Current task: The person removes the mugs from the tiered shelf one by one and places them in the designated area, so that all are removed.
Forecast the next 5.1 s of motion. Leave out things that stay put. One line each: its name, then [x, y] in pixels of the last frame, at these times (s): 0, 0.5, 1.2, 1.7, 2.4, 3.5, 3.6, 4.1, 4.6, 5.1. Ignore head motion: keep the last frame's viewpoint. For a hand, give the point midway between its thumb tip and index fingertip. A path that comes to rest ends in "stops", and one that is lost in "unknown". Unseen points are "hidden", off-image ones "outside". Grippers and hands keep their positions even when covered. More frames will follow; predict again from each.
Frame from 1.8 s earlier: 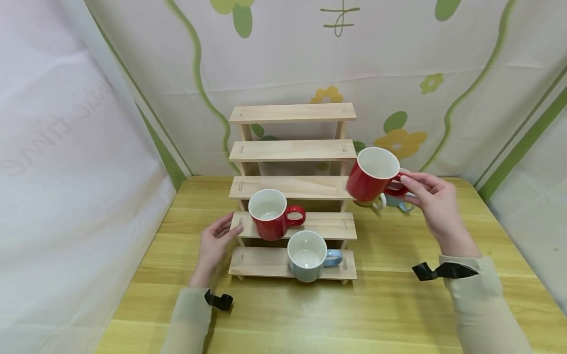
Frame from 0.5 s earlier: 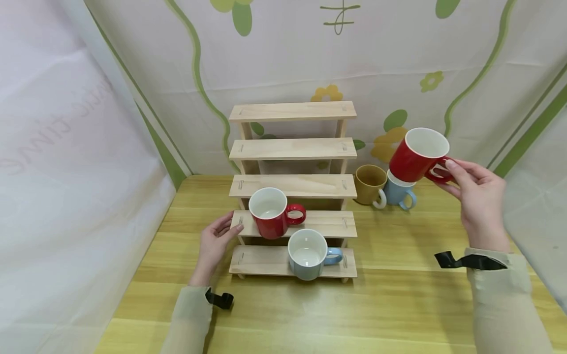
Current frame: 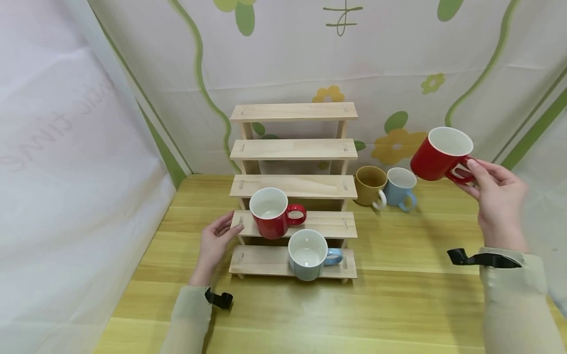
red mug with white interior: [441, 153] [449, 160] [443, 175] [433, 185] stops
right hand: [474, 160] [477, 165] [462, 180] [451, 189] [446, 193] [443, 194] [444, 193] [455, 174] [438, 161] [407, 160]

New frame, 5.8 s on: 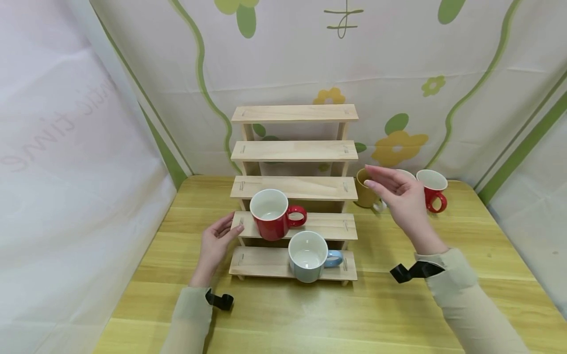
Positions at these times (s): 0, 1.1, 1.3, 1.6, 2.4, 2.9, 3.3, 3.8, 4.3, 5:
right hand: [370, 176] [321, 208] [314, 210] [308, 210] [297, 213] [292, 213] stops

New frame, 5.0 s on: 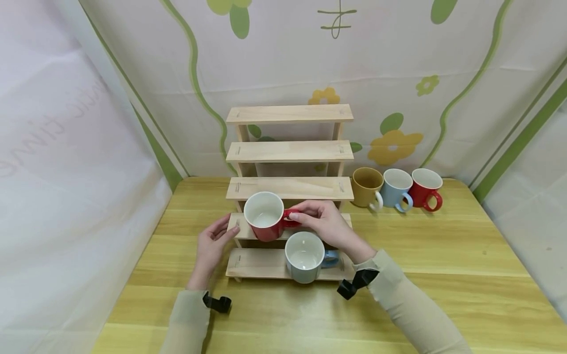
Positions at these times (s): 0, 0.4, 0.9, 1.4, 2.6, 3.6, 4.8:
red mug with white interior: [265, 216] [266, 212] [272, 205] [280, 199] [310, 194] [347, 179] [379, 175]
right hand: [289, 217] [292, 213] [298, 208] [307, 204] [338, 199] [376, 188] [410, 185]

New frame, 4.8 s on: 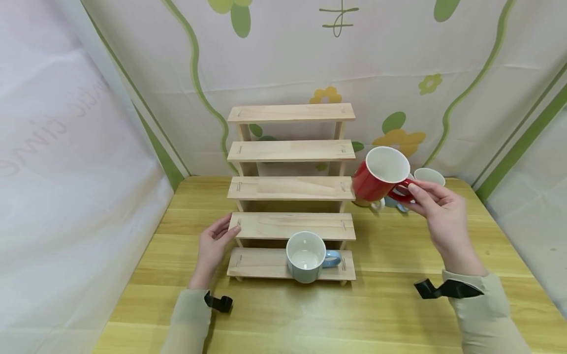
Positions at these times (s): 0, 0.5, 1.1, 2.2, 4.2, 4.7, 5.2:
red mug with white interior: [381, 174] [403, 170] [440, 167] [476, 174] [457, 188] stops
right hand: [413, 185] [434, 182] [468, 178] [498, 185] unknown

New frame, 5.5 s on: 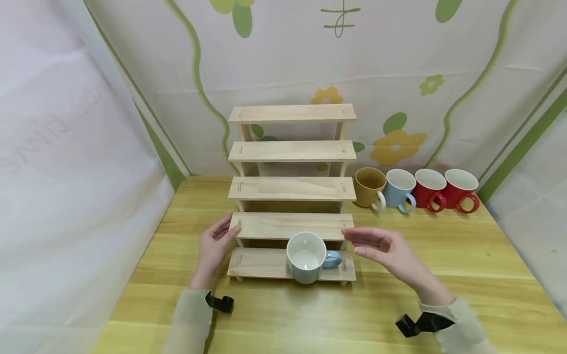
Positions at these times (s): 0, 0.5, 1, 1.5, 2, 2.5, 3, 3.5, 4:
light blue mug with white interior: [307, 257] [307, 257] [307, 257] [306, 257] [308, 255] [340, 232] [390, 207] [389, 215] [380, 219]
right hand: [352, 242] [336, 254] [330, 256] [331, 259] [335, 259] [372, 240] [420, 223] [414, 228] [403, 231]

